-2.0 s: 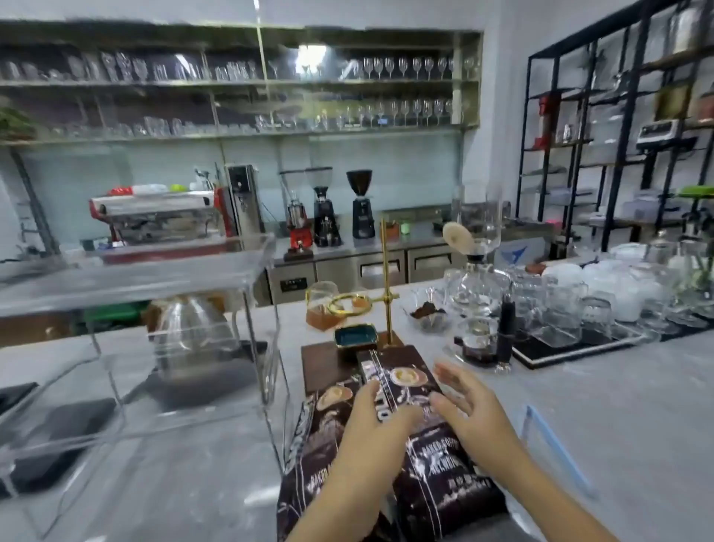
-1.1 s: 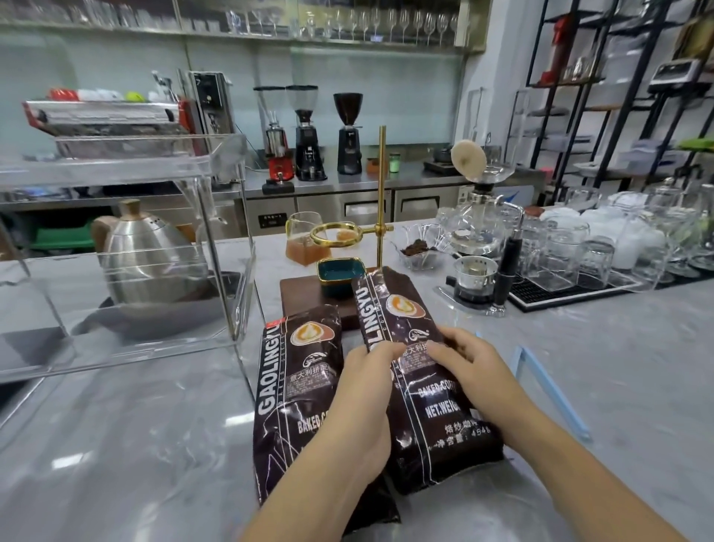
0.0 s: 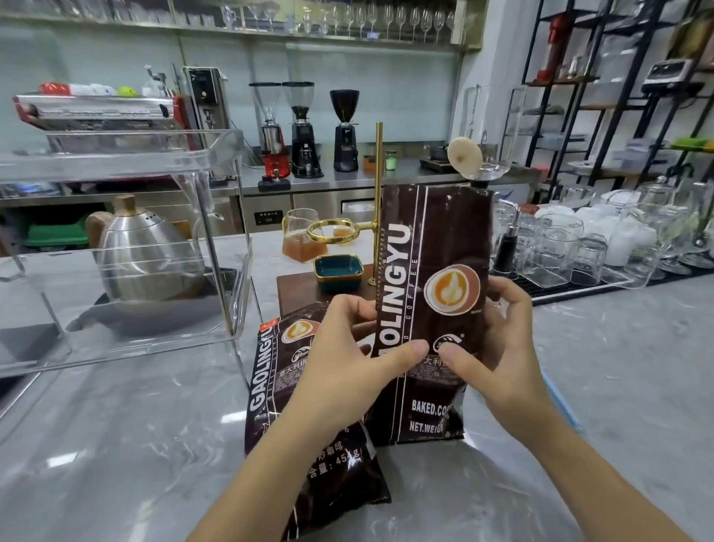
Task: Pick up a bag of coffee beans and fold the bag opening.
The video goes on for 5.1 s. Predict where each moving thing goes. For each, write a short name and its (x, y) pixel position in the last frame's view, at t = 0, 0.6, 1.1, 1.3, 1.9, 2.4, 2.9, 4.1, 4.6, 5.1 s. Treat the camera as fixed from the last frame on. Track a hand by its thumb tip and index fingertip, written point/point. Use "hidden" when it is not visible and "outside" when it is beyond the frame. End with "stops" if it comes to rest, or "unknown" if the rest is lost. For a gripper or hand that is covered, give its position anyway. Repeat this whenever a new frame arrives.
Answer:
dark brown coffee bean bag: (430, 318) (424, 318) (418, 314) (417, 315) (426, 320) (434, 326) (443, 336) (457, 368) (437, 350) (419, 333)
left hand: (425, 351)/(382, 324) (421, 380)/(390, 307) (408, 367)/(383, 306) (406, 364)/(386, 306) (415, 369)/(390, 309) (432, 354)/(407, 312) (435, 356)/(425, 318) (428, 395)/(443, 324) unknown
right hand: (437, 347)/(472, 284) (426, 435)/(433, 316) (425, 415)/(425, 342) (429, 425)/(422, 347) (434, 378)/(429, 345) (453, 354)/(437, 325) (459, 357)/(444, 319) (482, 392)/(481, 341) unknown

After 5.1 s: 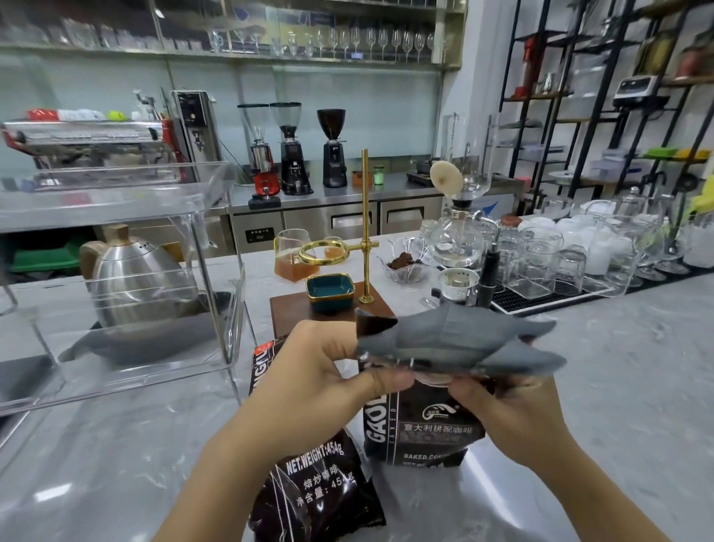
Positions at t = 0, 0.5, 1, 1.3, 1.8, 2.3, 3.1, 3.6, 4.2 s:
dark brown coffee bean bag: (406, 355) (391, 342) (390, 335) (382, 328) (385, 332) (383, 330) (384, 350) stops

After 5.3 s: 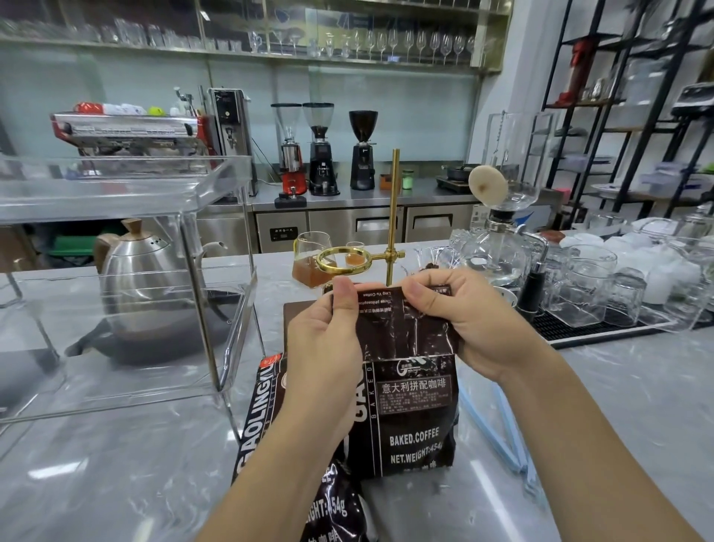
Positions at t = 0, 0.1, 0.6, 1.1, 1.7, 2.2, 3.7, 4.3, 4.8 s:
left hand: (347, 272)/(386, 285) (343, 271)/(387, 285) (351, 271)/(379, 284) (367, 277)/(366, 281) (332, 262)/(368, 277) (344, 263)/(376, 281) (378, 285)/(371, 296) (364, 281)/(378, 291) (388, 297)/(388, 298)
right hand: (404, 287)/(390, 297) (411, 285)/(387, 296) (402, 286)/(402, 295) (401, 274)/(375, 285) (403, 262)/(380, 283) (389, 281)/(382, 285) (391, 291)/(393, 290) (401, 278)/(386, 288) (421, 266)/(395, 303)

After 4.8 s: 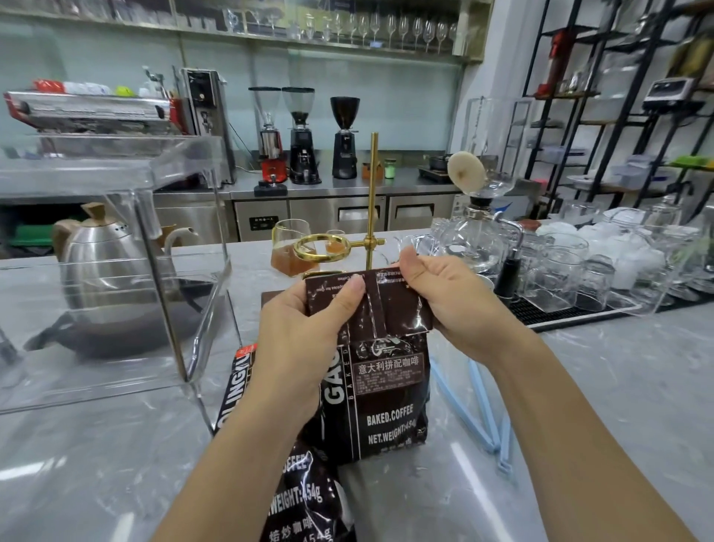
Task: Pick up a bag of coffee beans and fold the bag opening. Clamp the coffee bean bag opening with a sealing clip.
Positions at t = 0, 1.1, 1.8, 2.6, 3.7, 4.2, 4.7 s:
dark brown coffee bean bag: (375, 367) (382, 371) (381, 372) (383, 371) (392, 374) (392, 374) (389, 369)
light blue sealing clip: (471, 407) (477, 416) (459, 252) (434, 264) (396, 287) (390, 298) (391, 293)
left hand: (364, 283)/(364, 284) (374, 287)/(376, 289) (373, 287)/(376, 292) (376, 286)/(378, 294) (399, 295)/(395, 288) (382, 292)/(397, 301) (377, 270)/(382, 288)
right hand: (397, 251)/(371, 290) (434, 403)/(468, 374) (445, 253)/(447, 265) (430, 252)/(415, 261) (407, 291)/(399, 282) (398, 303)/(391, 284) (432, 317)/(418, 293)

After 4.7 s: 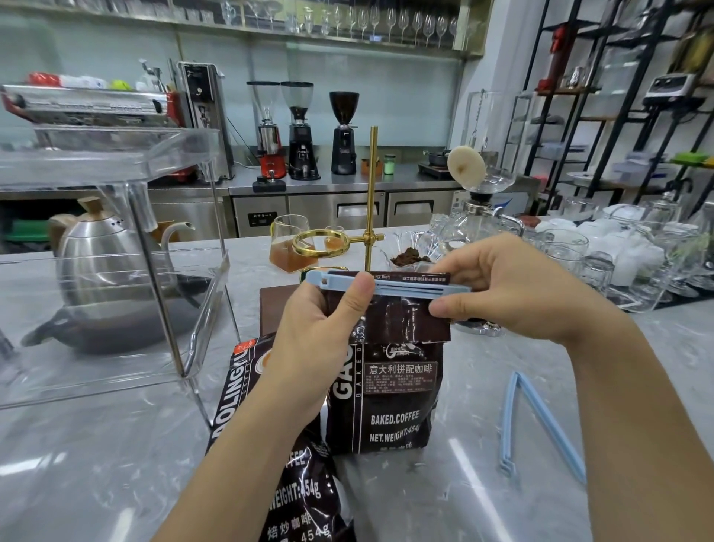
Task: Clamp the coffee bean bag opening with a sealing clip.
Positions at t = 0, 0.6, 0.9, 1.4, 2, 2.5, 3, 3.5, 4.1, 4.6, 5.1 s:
dark brown coffee bean bag: (387, 364) (388, 366) (388, 367) (390, 366) (390, 364) (390, 363) (391, 366) (389, 363) (411, 322) (405, 306) (380, 278)
light blue sealing clip: (389, 287) (384, 287) (380, 285) (384, 285) (386, 286) (387, 285) (388, 288) (387, 287) (415, 229) (404, 188) (331, 134)
left hand: (375, 264)/(381, 283) (378, 273)/(382, 274) (378, 277)/(373, 264) (363, 273)/(365, 284) (369, 289)/(360, 274) (349, 279)/(360, 273) (353, 282)/(356, 291) (399, 318)/(388, 305) (414, 328)/(401, 301) (428, 321)/(403, 296) (397, 253)/(369, 251)
right hand: (430, 312)/(417, 288) (426, 311)/(410, 282) (420, 311)/(407, 284) (426, 313)/(413, 282) (435, 303)/(417, 281) (433, 300)/(420, 281) (433, 301)/(418, 285) (415, 309)/(407, 291) (430, 254)/(431, 227) (455, 196)/(451, 172) (469, 151)/(380, 191)

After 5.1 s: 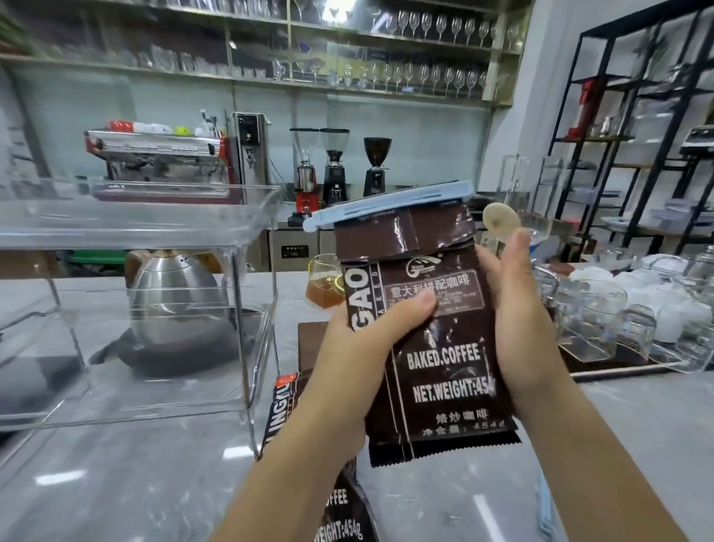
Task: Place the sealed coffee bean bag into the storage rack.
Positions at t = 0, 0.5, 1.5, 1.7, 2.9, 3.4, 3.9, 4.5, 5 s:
dark brown coffee bean bag: (427, 330) (443, 321) outside outside outside outside (9, 331) (24, 336) (5, 336)
light blue sealing clip: (390, 204) (415, 166) outside outside outside outside (7, 270) (18, 283) outside
left hand: (447, 311)/(415, 302) (472, 304)/(432, 274) outside outside outside outside outside outside/(3, 335) outside/(6, 343)
right hand: (513, 227)/(428, 250) (525, 223)/(451, 226) unknown

